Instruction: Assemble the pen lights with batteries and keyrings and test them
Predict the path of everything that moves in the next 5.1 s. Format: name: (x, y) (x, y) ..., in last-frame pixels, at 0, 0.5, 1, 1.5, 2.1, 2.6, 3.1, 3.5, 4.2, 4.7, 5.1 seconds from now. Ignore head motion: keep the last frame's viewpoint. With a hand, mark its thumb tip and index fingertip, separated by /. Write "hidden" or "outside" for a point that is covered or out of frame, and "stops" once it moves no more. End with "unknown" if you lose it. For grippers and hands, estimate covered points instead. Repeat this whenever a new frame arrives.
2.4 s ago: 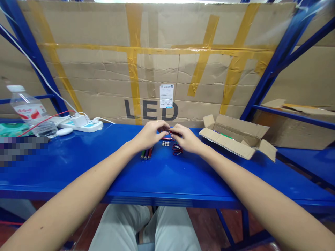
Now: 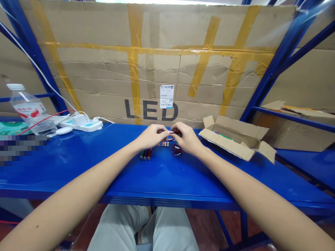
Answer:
red pen light: (173, 132) (175, 129) (175, 128) (171, 131) (170, 135) (172, 135) (172, 134) (171, 136) (161, 125) (153, 122) (154, 122)
left hand: (175, 132)/(170, 137) (138, 103)/(157, 110) (174, 133)/(171, 132) (172, 132)/(171, 138) (169, 136)/(169, 138) (169, 134)/(170, 138) (170, 135)/(171, 137) (170, 136)/(171, 140) (166, 128)/(165, 129) (152, 111)/(157, 118) (153, 112)/(159, 118)
right hand: (172, 133)/(172, 134) (170, 129)/(173, 130) (172, 125)/(173, 127) (172, 130)/(170, 131) (173, 133)/(176, 139) (173, 135)/(176, 140) (172, 134)/(176, 140) (173, 135)/(176, 141) (173, 132)/(176, 138) (180, 158)/(178, 158) (175, 143)/(176, 146)

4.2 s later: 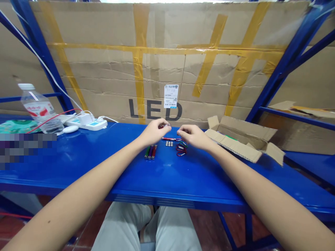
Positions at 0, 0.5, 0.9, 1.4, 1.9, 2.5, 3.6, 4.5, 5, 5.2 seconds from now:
red pen light: (165, 125) (158, 122) (158, 122) (163, 127) (163, 135) (162, 136) (166, 137) (166, 138) stops
carabiner keyring with end cap: (181, 148) (179, 149) (179, 145) (179, 134) (172, 137) (176, 136) (173, 136) (178, 134) (176, 137) (177, 137)
left hand: (171, 127)/(170, 129) (156, 111)/(162, 118) (158, 112)/(164, 118) (164, 118)/(169, 124) (172, 130)/(172, 131) (171, 130)/(171, 132) (173, 134)/(173, 137) (174, 132)/(171, 139) (175, 134)/(173, 137) (174, 131)/(172, 135)
right hand: (177, 132)/(180, 138) (184, 158)/(182, 158) (180, 144)/(181, 146) (176, 129)/(179, 129) (169, 137)/(173, 139) (174, 134)/(173, 137) (170, 141)/(170, 140) (176, 132)/(176, 130) (176, 133)/(173, 133) (175, 132)/(173, 133)

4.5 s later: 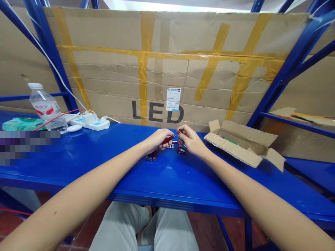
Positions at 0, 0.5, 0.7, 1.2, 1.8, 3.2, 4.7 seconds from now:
red pen light: (167, 139) (170, 140) (170, 140) (169, 139) (173, 134) (180, 132) (180, 134)
left hand: (176, 134)/(172, 141) (176, 136)/(174, 139) (176, 134)/(174, 137) (175, 133)/(174, 136) (171, 129)/(169, 137) (156, 114)/(170, 123) (158, 115)/(171, 123)

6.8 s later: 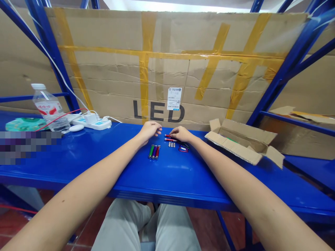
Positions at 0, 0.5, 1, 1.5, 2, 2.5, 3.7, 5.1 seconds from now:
red pen light: (157, 151) (157, 151) (157, 152) (179, 146) (187, 143) (181, 144) (182, 137) (182, 133)
left hand: (161, 127)/(162, 128) (161, 130)/(163, 131) (157, 144)/(159, 146) (168, 141)/(170, 144) (167, 145)/(165, 150) (167, 149)/(166, 151) (181, 137)/(184, 137) (181, 135)/(186, 133)
right hand: (171, 135)/(169, 137) (172, 135)/(171, 137) (160, 151)/(159, 156) (184, 153)/(183, 150) (190, 147)/(190, 143) (186, 151)/(181, 148) (184, 143)/(179, 142) (183, 139)/(179, 137)

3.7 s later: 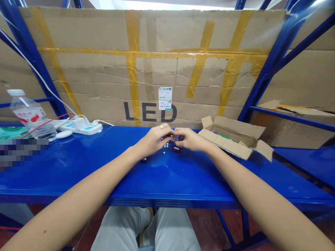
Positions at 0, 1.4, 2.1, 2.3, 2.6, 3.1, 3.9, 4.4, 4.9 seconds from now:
left hand: (172, 137)/(175, 137) (171, 135)/(176, 133) (172, 136)/(177, 132) (169, 135)/(174, 132) (164, 150)/(166, 154) (166, 139)/(168, 140) (155, 141)/(160, 144) (165, 136)/(166, 130) (168, 137)/(169, 132)
right hand: (176, 143)/(171, 142) (175, 139)/(171, 137) (174, 139)/(169, 137) (175, 138)/(171, 137) (176, 138)/(174, 137) (173, 144)/(173, 144) (171, 141)/(168, 141) (172, 137)/(169, 134) (171, 137)/(172, 138)

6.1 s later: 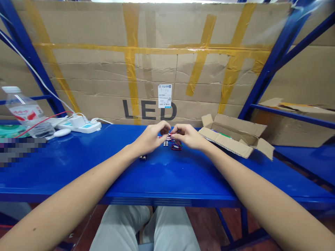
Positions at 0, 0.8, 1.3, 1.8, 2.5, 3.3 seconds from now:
red pen light: (171, 134) (162, 125) (151, 129) (155, 137) (162, 137) (163, 139)
carabiner keyring with end cap: (176, 146) (175, 146) (173, 140) (169, 134) (175, 140) (171, 136)
left hand: (167, 134)/(170, 132) (154, 121)/(156, 121) (153, 121)/(153, 118) (162, 131)/(165, 128) (168, 135)/(170, 130) (169, 135)/(170, 127)
right hand: (170, 136)/(173, 137) (175, 142)/(176, 144) (170, 147)/(170, 148) (169, 135)/(164, 133) (171, 131)/(165, 127) (169, 132)/(166, 131)

